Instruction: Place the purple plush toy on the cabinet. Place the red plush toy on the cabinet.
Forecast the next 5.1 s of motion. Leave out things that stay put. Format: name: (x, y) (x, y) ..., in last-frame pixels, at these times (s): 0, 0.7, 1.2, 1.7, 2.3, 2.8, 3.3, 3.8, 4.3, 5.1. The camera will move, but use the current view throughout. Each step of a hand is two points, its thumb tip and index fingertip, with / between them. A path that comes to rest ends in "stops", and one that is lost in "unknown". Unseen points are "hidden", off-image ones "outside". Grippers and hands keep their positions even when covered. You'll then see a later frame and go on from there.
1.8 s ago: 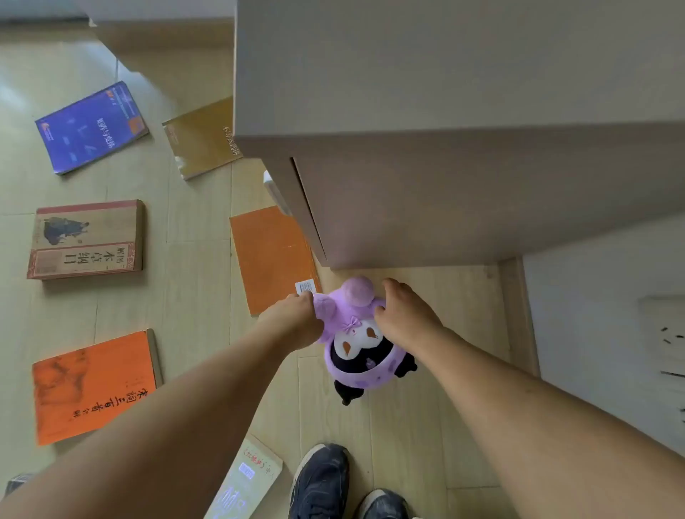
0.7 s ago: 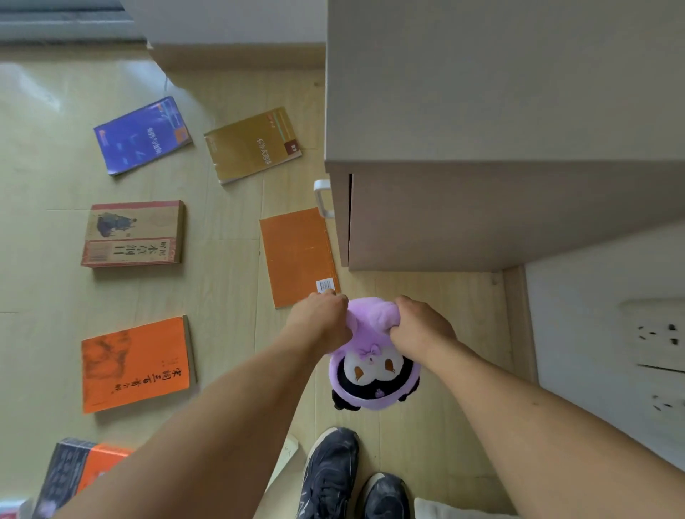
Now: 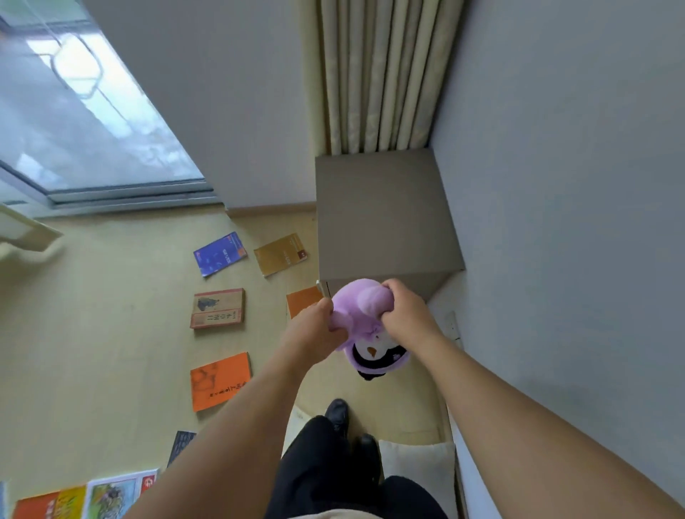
purple plush toy: (367, 326) (403, 145) (415, 127) (410, 159) (410, 161) (406, 159) (406, 159) (406, 159) hidden hidden
left hand: (339, 324)/(330, 319) (379, 107)/(367, 108) (403, 85)/(391, 87) (392, 127)/(385, 127) (382, 126)/(375, 131) (304, 161)/(295, 162) (152, 224)/(153, 228) (46, 246)/(46, 252) outside outside
right hand: (389, 310)/(378, 290) (427, 84)/(421, 59) (445, 60)/(431, 38) (422, 115)/(420, 93) (410, 133)/(412, 129) (354, 164)/(348, 149) (214, 203)/(211, 190) (115, 208)/(112, 198) (43, 167)/(42, 164) outside

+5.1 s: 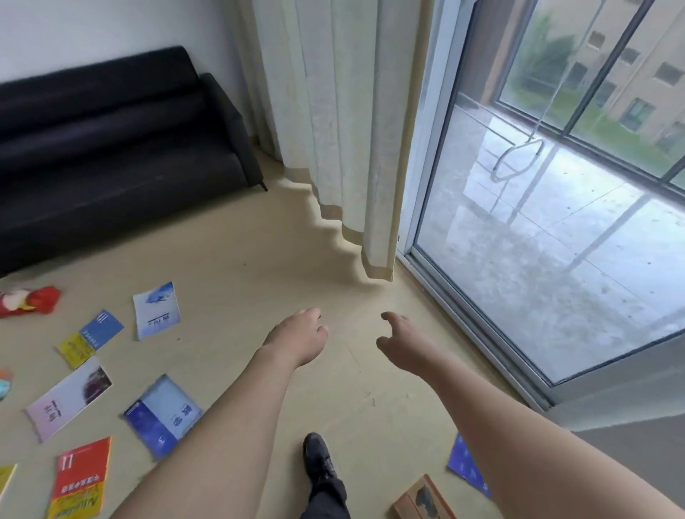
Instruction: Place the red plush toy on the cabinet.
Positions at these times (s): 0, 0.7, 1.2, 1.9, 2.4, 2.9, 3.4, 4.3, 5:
left hand: (321, 322)/(317, 312) (246, 212)/(245, 211) (214, 178)/(213, 181) (178, 128)/(178, 131) (147, 102)/(146, 107) (88, 114)/(88, 119) (30, 131)/(31, 138) outside (33, 298)/(33, 304)
right hand: (384, 338)/(385, 313) (298, 220)/(303, 210) (257, 168)/(258, 164) (212, 120)/(213, 118) (184, 93)/(186, 93) (123, 96)/(125, 98) (55, 106)/(55, 109) outside (41, 282)/(43, 286)

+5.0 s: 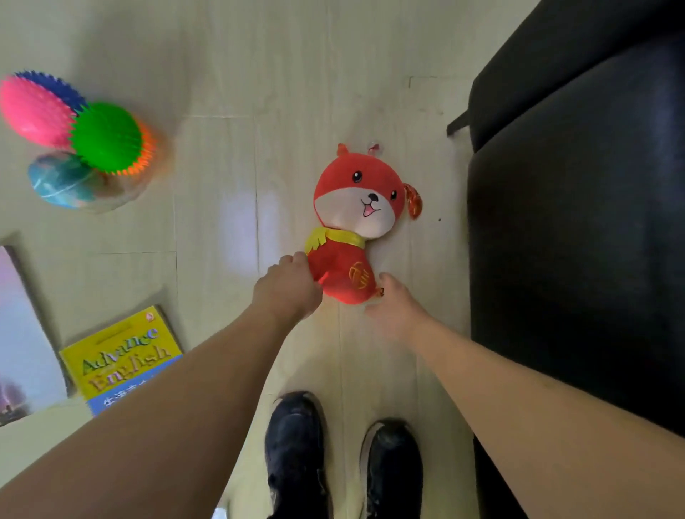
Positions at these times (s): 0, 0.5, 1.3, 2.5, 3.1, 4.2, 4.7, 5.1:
red plush toy: (351, 228) (296, 347) hidden hidden hidden hidden hidden hidden
left hand: (312, 279)/(300, 268) (276, 371)/(281, 377) unknown
right hand: (363, 310)/(369, 289) (325, 324)/(335, 338) unknown

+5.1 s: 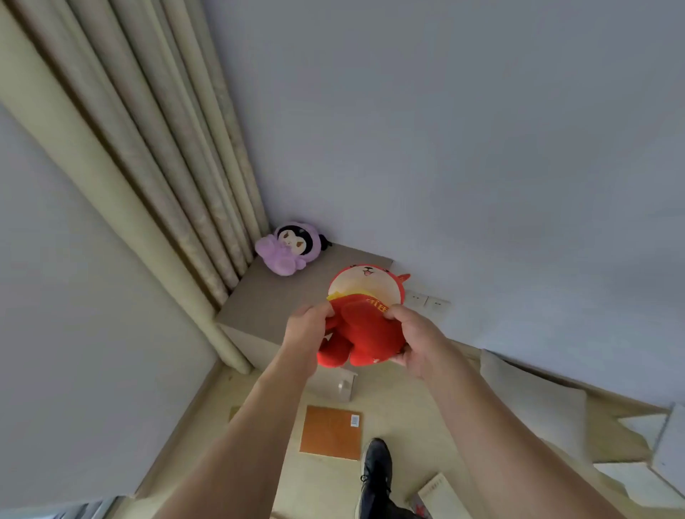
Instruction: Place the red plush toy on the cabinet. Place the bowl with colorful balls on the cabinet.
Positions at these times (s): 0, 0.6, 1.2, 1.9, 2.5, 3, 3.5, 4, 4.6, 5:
red plush toy: (363, 315) (334, 244) (351, 231) (335, 243) hidden hidden hidden hidden hidden hidden
left hand: (332, 313)/(332, 312) (316, 257)/(310, 256) (336, 268)/(336, 261) (278, 316)/(271, 320) outside unknown
right hand: (382, 316)/(388, 316) (350, 267)/(355, 268) (370, 266)/(363, 268) (302, 289)/(300, 290) outside outside unknown

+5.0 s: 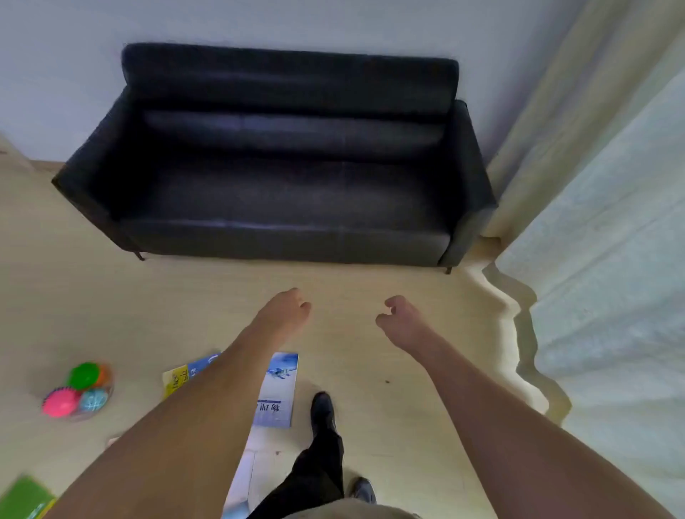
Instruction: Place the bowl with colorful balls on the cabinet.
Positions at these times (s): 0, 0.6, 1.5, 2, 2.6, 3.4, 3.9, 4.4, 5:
clear bowl with colorful balls: (79, 392) (79, 392) (79, 392) (79, 392) (79, 392) (82, 388) (83, 398) (87, 410) outside
left hand: (302, 301)/(298, 306) (261, 197)/(259, 207) (116, 185)/(118, 194) (74, 228)/(83, 233) (46, 308)/(52, 306) (115, 387)/(114, 391) (124, 386)/(117, 391) (130, 384)/(123, 390) (67, 283)/(55, 284)
right hand: (381, 316)/(387, 301) (319, 193)/(325, 188) (151, 153)/(154, 154) (95, 189)/(96, 193) (33, 262)/(38, 268) (112, 368)/(111, 371) (112, 372)/(107, 375) (109, 380)/(105, 382) (24, 289)/(10, 286)

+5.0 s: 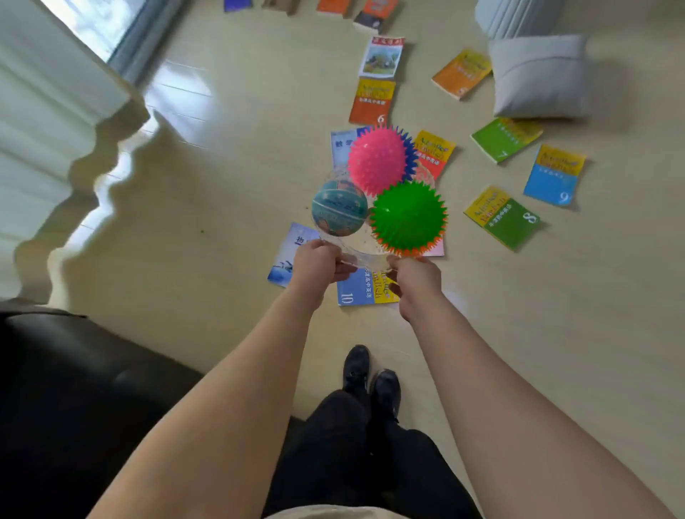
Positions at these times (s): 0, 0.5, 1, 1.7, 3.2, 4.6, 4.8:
clear bowl with colorful balls: (378, 203) (139, 179) outside outside outside outside outside
left hand: (334, 259)/(341, 255) (135, 265)/(139, 258) outside outside outside outside outside
right hand: (387, 268)/(394, 264) (198, 242)/(195, 242) outside outside outside outside outside

